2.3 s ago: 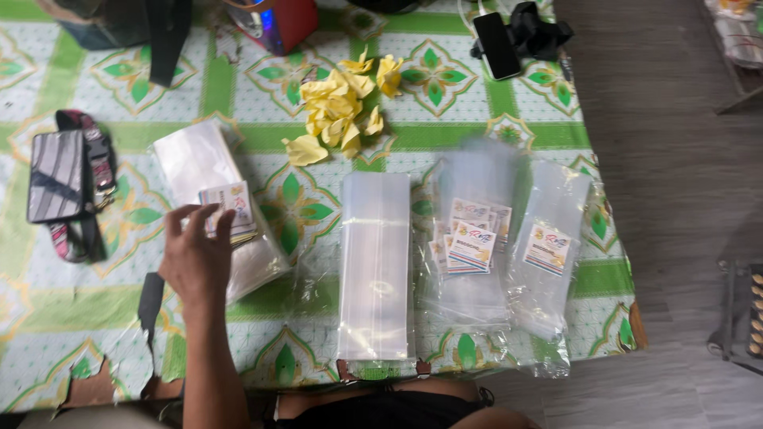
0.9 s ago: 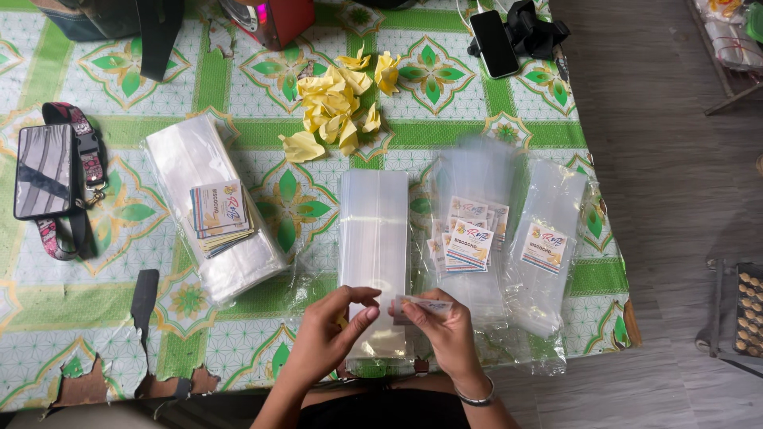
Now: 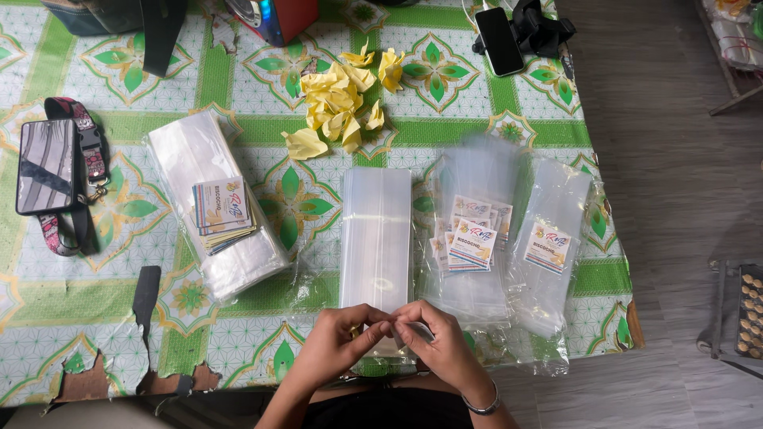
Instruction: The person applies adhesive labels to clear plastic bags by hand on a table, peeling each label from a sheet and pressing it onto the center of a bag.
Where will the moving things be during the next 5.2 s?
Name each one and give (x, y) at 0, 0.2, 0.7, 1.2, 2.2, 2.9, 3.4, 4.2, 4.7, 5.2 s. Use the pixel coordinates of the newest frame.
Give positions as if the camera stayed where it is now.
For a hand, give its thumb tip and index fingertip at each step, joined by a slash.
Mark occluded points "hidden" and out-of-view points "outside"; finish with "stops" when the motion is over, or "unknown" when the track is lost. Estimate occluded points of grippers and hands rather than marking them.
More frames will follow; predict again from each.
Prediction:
printed square label: (403, 329) (400, 339) (410, 324) (403, 313) (392, 306) (420, 296) (373, 311) (382, 271) (384, 277) (424, 253)
clear plastic bag: (377, 256) (377, 256) (377, 256) (377, 256) (377, 256) (377, 256) (377, 256) (377, 256) (374, 265) (421, 254)
yellow backing paper: hidden hidden hidden hidden (379, 288) (332, 325) (320, 314) hidden hidden hidden
left hand: (388, 329)/(387, 325) (388, 336)/(381, 336) (389, 326)/(385, 320) (378, 316)/(372, 311) (375, 316)/(369, 311) (379, 338)/(365, 300) (355, 314)/(346, 315) (363, 276)/(354, 275) (358, 237)/(342, 230) (363, 314)/(347, 309)
right hand: (398, 328)/(401, 327) (396, 336)/(402, 332) (398, 321)/(399, 314) (385, 311)/(391, 292) (387, 304)/(391, 303) (446, 292)/(436, 286) (425, 279)/(422, 245) (396, 280)/(410, 282) (396, 283)/(401, 259) (446, 247)/(452, 230)

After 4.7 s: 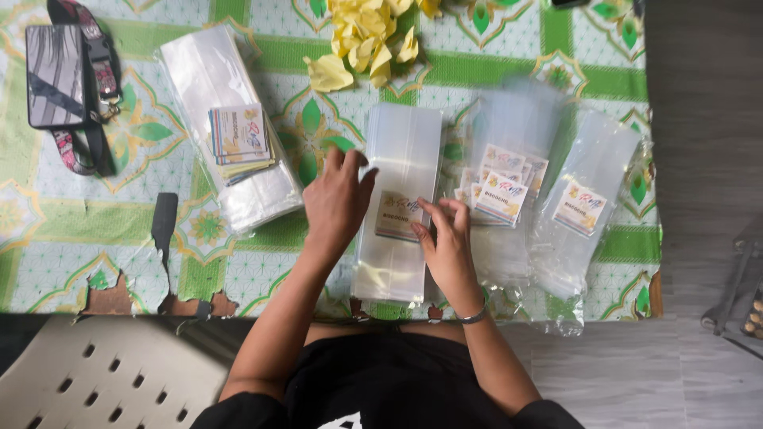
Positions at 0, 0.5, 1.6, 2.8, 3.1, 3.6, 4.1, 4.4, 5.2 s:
printed square label: (401, 216) (446, 194) (493, 194) stops
clear plastic bag: (398, 203) (452, 195) (520, 184) stops
small bunch of printed labels: hidden hidden hidden hidden hidden hidden (235, 121) (177, 74) (465, 231)
left hand: (378, 170)/(361, 160) (379, 252)/(362, 245) (487, 286)/(494, 251) (414, 167)/(448, 99) (408, 280)/(444, 243) (240, 136)/(236, 112) (241, 116)/(227, 105) (172, 66)/(163, 64) (338, 136)/(322, 98)
right hand: (412, 223)/(420, 198) (472, 190)/(481, 172) (501, 241)/(464, 210) (521, 171)/(464, 127) (447, 207)/(360, 188) (331, 295)/(309, 300) (338, 291)/(321, 298) (365, 271)/(346, 280) (502, 207)/(466, 178)

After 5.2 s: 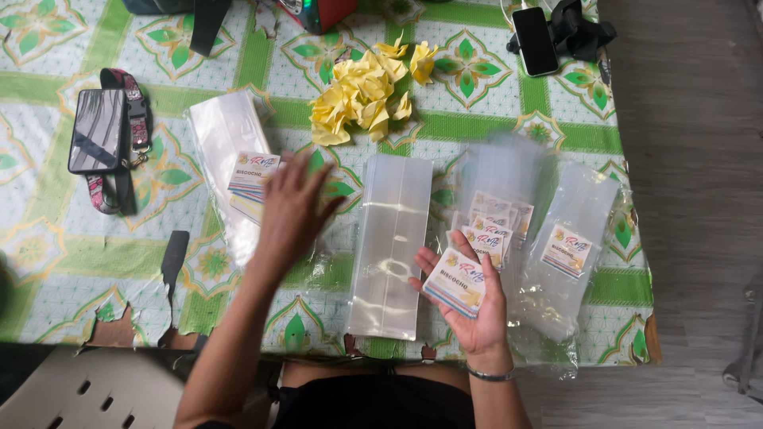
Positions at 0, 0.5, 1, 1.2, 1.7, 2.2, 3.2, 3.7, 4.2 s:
small bunch of printed labels: (457, 282) (467, 279) (463, 269) (458, 273) (451, 281) (452, 274) (439, 288) (488, 277) (468, 268)
printed square label: hidden hidden hidden hidden hidden (435, 269) (414, 263) (430, 262) (404, 249)
yellow backing paper: hidden hidden hidden hidden hidden hidden (396, 238) (318, 273) hidden
left hand: (340, 201)/(326, 171) (343, 246)/(343, 223) (427, 268)/(433, 251) (420, 264)/(421, 254) (415, 277)/(412, 270) (411, 278)/(414, 268) (405, 276)/(398, 267) (345, 250)/(341, 237) (381, 260)/(377, 253)
right hand: (487, 258)/(454, 234) (463, 258)/(440, 239) (440, 263)/(437, 250) (433, 273)/(433, 260) (423, 281)/(424, 271) (423, 272)/(427, 264) (415, 274)/(432, 256) (463, 269)/(480, 258) (440, 259)/(456, 247)

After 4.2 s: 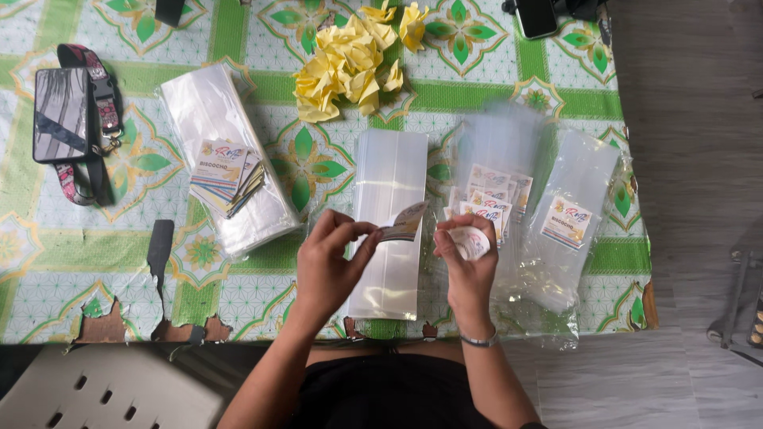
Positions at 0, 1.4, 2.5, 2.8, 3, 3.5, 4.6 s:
small bunch of printed labels: (469, 242) (425, 261) (453, 269) (447, 265) (481, 252) (514, 252) (433, 269)
printed square label: (403, 224) (390, 246) (392, 241) (392, 241) (424, 222) (483, 201) (483, 201)
clear plastic bag: (387, 224) (387, 224) (387, 224) (398, 228) (427, 217) (486, 195) (486, 195)
left hand: (379, 236)/(374, 229) (368, 216)/(359, 204) (393, 299)/(376, 291) (390, 305)/(401, 295) (413, 327)/(421, 305) (405, 270)/(408, 262) (403, 269)/(396, 266)
right hand: (439, 234)/(455, 221) (408, 258)/(406, 238) (433, 261)/(437, 244) (428, 264)/(436, 236) (449, 254)/(466, 223) (500, 242)/(498, 223) (409, 271)/(407, 261)

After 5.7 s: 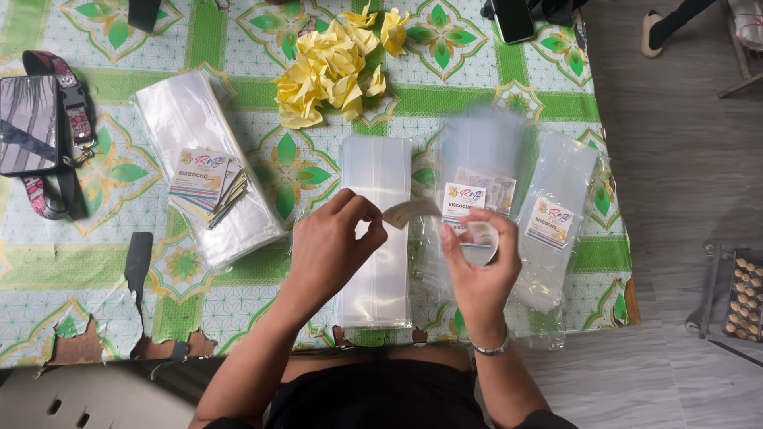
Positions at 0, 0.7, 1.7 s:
small bunch of printed labels: (479, 242) (437, 254) (435, 242)
printed square label: (410, 211) (387, 250) (388, 230)
yellow backing paper: hidden (355, 253) (333, 249)
left hand: (384, 225)/(376, 222) (366, 254)/(367, 252) (361, 239)/(359, 234)
right hand: (444, 229)/(473, 215) (405, 255)/(418, 240) (408, 237)/(417, 225)

